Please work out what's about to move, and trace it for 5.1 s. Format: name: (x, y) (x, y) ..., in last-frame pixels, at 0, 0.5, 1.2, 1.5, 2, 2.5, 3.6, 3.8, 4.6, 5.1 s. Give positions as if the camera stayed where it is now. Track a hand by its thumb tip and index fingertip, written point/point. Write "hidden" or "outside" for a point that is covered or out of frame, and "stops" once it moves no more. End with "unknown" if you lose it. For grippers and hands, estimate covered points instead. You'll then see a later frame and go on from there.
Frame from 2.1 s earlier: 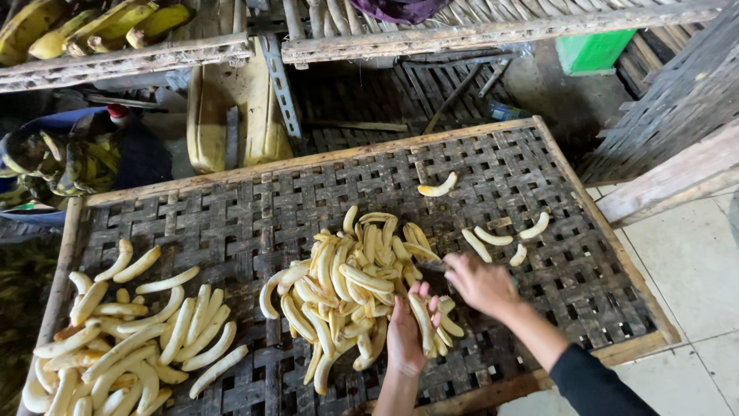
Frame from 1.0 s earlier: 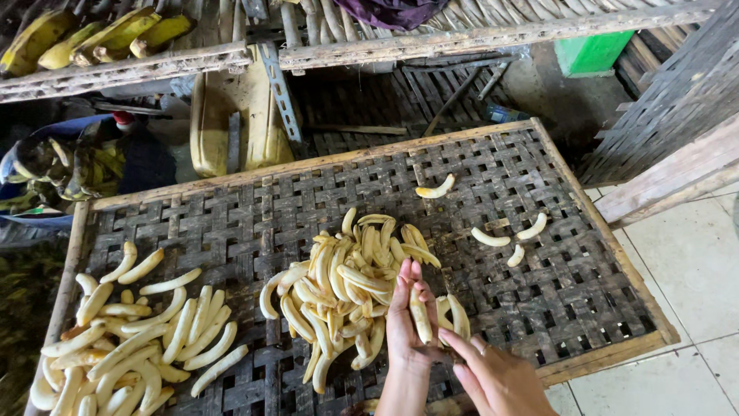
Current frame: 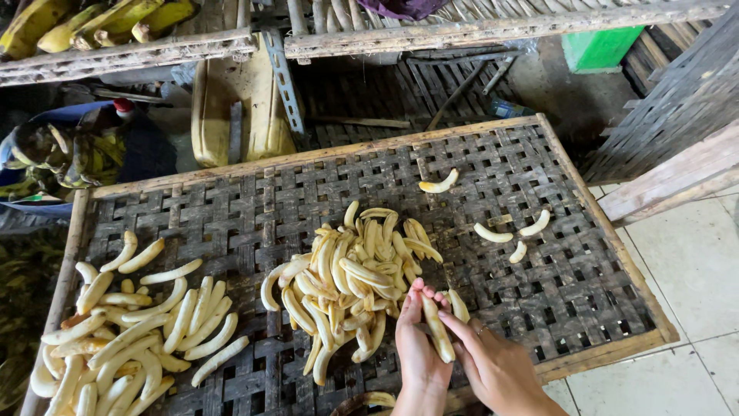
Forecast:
knife with turquoise handle: (427, 327) (422, 306) (476, 233) (473, 268) (454, 322) (435, 335) (429, 287) (489, 244) (510, 213) (434, 315)
peeled banana: (436, 328) (444, 331) (461, 307) (461, 307) (461, 307) (461, 307) hidden hidden hidden hidden
peeled banana: (493, 235) (493, 235) (492, 237) (449, 275) (419, 292) (415, 300) (438, 318) (434, 314) (453, 311) hidden
peeled banana: (537, 225) (537, 225) (537, 225) (537, 225) (537, 225) (537, 225) (537, 225) (537, 225) (495, 214) (399, 282)
left hand: (411, 295)/(422, 285) (426, 297)/(437, 287) (427, 283)/(427, 267) (415, 268)/(430, 250) (390, 268)/(406, 265) (380, 277)/(395, 274) (420, 291)/(438, 278) (421, 284)/(435, 271) (421, 263)/(419, 253) (376, 268)/(385, 258)
right hand: (461, 347)/(446, 311) (455, 316)/(446, 293) (476, 238)/(488, 232) (454, 267)/(454, 281) (472, 339)/(468, 301) (453, 345)/(441, 309) (455, 297)/(444, 270) (484, 250)/(501, 233) (487, 215)/(492, 223) (418, 317)/(417, 299)

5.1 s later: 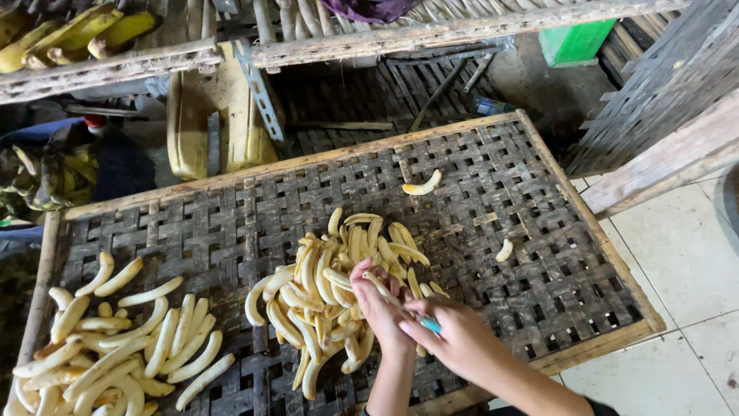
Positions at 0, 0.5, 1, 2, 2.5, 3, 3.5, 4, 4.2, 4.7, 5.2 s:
knife with turquoise handle: (421, 320) (416, 344) (410, 344) (398, 290) (410, 191) (412, 239) (430, 351) (421, 370) (410, 366) (425, 313) (436, 276)
peeled banana: (383, 290) (385, 301) (386, 306) (427, 320) (447, 312) (447, 312) hidden hidden hidden hidden hidden
peeled banana with orange tip: (424, 187) (424, 187) (424, 187) (424, 187) (423, 184) (399, 241) (384, 307) (383, 322) (391, 326) (409, 331) (431, 331)
left hand: (361, 276)/(370, 264) (348, 285)/(359, 269) (356, 287)/(367, 281) (405, 291)/(419, 280) (425, 284)/(416, 266) (382, 271)/(393, 263) (345, 287)/(357, 271) (335, 299)/(348, 282) (345, 297)/(355, 284) (371, 296)/(387, 288) (403, 295)/(414, 293)
right hand: (405, 324)/(404, 305) (441, 354)/(428, 323) (437, 355)/(423, 320) (435, 299)/(428, 278) (409, 192)/(411, 174) (405, 252)/(400, 239) (455, 359)/(449, 325) (448, 374)/(434, 338) (448, 371)/(434, 334) (443, 353)/(429, 318) (442, 324)/(430, 288)

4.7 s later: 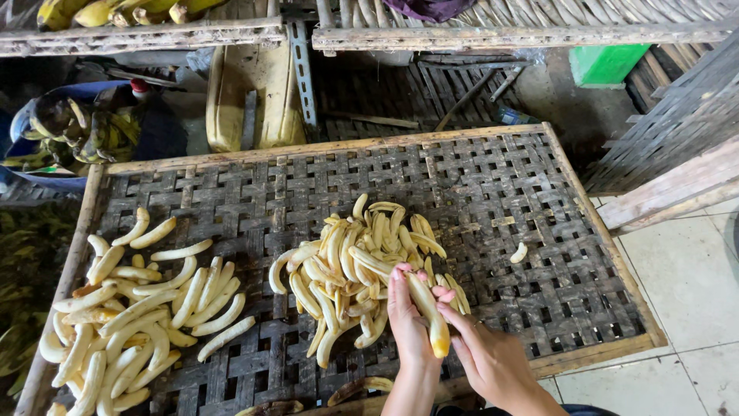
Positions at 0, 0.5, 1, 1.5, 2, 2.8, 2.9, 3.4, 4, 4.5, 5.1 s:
knife with turquoise handle: (445, 297) (456, 266) (465, 242) (528, 243) (430, 273) (378, 357) (368, 352) (289, 334) (272, 338) stops
peeled banana with orange tip: (428, 312) (443, 319) (439, 321) (456, 307) hidden hidden hidden hidden hidden hidden hidden
short peeled banana piece: (520, 253) (520, 253) (520, 253) (518, 257) (408, 250) (214, 237) stops
left hand: (394, 276)/(409, 271) (419, 283)/(430, 281) (423, 283)/(441, 274) (435, 283)/(435, 275) (369, 261)/(388, 262) (293, 324)/(284, 302) (294, 326)/(289, 307) (266, 330)/(269, 323) (295, 341)/(290, 323) (324, 349)/(326, 320) (360, 355)/(360, 327)
right hand: (456, 338)/(447, 302) (455, 313)/(447, 278) (479, 258)/(486, 233) (501, 249)/(515, 262) (428, 282)/(436, 252) (385, 379)/(388, 355) (385, 371)/(375, 352) (292, 354)/(288, 320) (320, 389)/(317, 370) (464, 295)/(464, 280) (474, 292)/(471, 278)

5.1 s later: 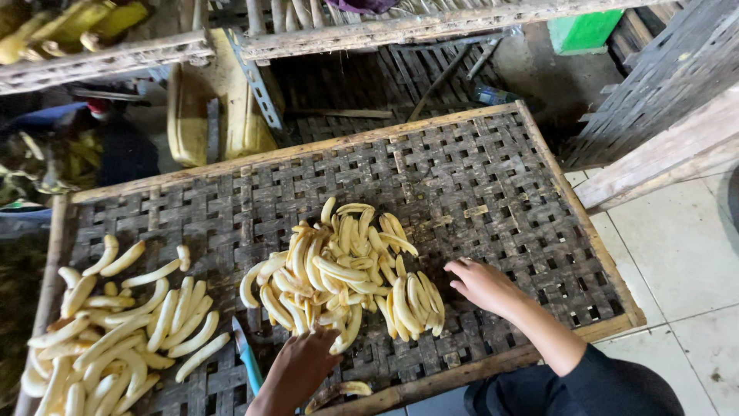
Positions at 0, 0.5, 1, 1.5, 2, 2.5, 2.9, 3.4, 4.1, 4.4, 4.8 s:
banana slice: hidden hidden (432, 295) (455, 285) (592, 307) (592, 317) (603, 314) stops
banana slice: (400, 242) (400, 242) (400, 242) (400, 242) (400, 242) (400, 242) (400, 242) (474, 258) (583, 307) stops
left hand: (338, 359)/(337, 331) (385, 386)/(387, 365) (402, 404)/(401, 378) (399, 396)/(407, 385) (413, 369)/(417, 358) (410, 389)/(415, 375) (395, 394)/(400, 377) (392, 388)/(396, 371) (411, 371)/(414, 353) (410, 372)/(413, 352) (397, 380)/(400, 357)
right hand: (453, 284)/(450, 270) (457, 285)/(455, 273) (409, 266)/(421, 264) (433, 275)/(434, 262) (570, 312)/(563, 305) (578, 317)/(571, 308) (404, 240)/(403, 230) (473, 265)/(472, 259) (580, 305)/(576, 301) (583, 305)/(581, 300) (479, 245)/(477, 240)

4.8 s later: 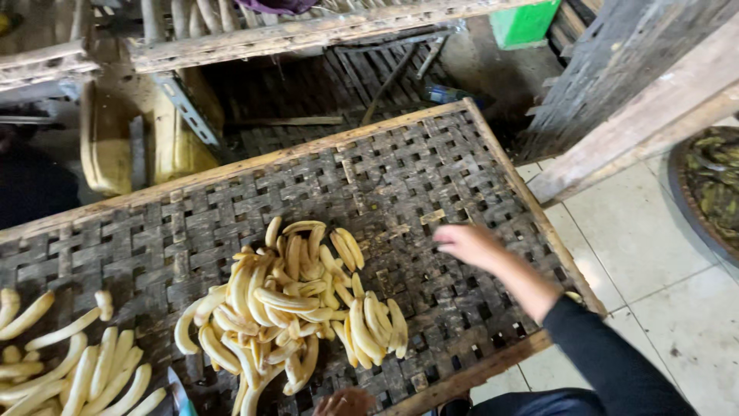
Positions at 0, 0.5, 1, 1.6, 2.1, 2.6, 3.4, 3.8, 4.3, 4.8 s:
banana slice: (343, 251) (345, 253) (370, 255) hidden hidden (373, 244) (538, 292) (545, 292) stops
banana slice: (352, 246) (352, 246) (362, 248) (376, 252) stops
left hand: (369, 402)/(371, 376) (358, 300)/(341, 286) (338, 261)/(325, 246) (311, 262)/(313, 252) (318, 254)/(317, 244) (357, 224)/(366, 231) (403, 258)/(392, 252) (360, 249)/(360, 246) (271, 240)/(276, 240) (300, 259)/(281, 247)
right hand: (441, 250)/(439, 244) (335, 249)/(347, 234) (359, 245)/(359, 229) (330, 267)/(332, 242) (322, 249)/(335, 224) (367, 249)/(358, 249) (520, 291)/(515, 288) (507, 272)/(503, 262) (291, 302)/(285, 278) (312, 254)/(312, 243)

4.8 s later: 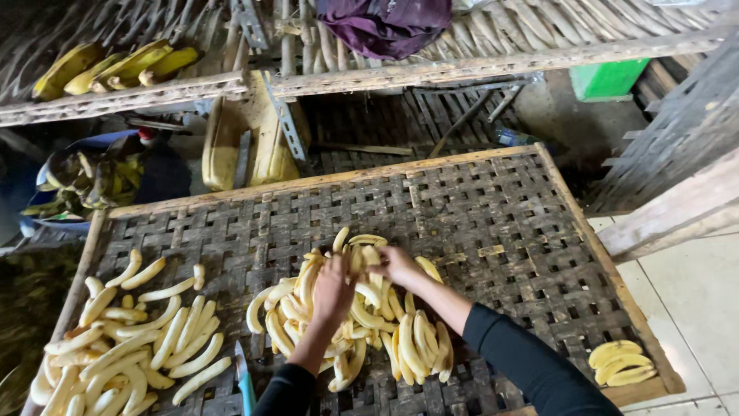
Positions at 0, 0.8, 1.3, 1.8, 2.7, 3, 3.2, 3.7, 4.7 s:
banana slice: (372, 260) (598, 332) (602, 341) stops
banana slice: hidden hidden hidden hidden (575, 305) (597, 324) stops
left hand: (359, 270)/(343, 256) (377, 282)/(385, 268) (374, 268)/(376, 256) (378, 275)/(381, 265) (330, 262)/(302, 261) (315, 268)/(289, 269) (314, 274)/(295, 267) (323, 283)/(308, 257) (322, 303)/(328, 286)
right hand: (369, 269)/(370, 259) (576, 335)/(566, 330) (585, 346)/(577, 340) (500, 288)/(497, 274) (559, 302)/(556, 303) (576, 321)/(570, 321) (579, 329)/(572, 324) (550, 269)/(551, 269) (420, 297)/(416, 283)

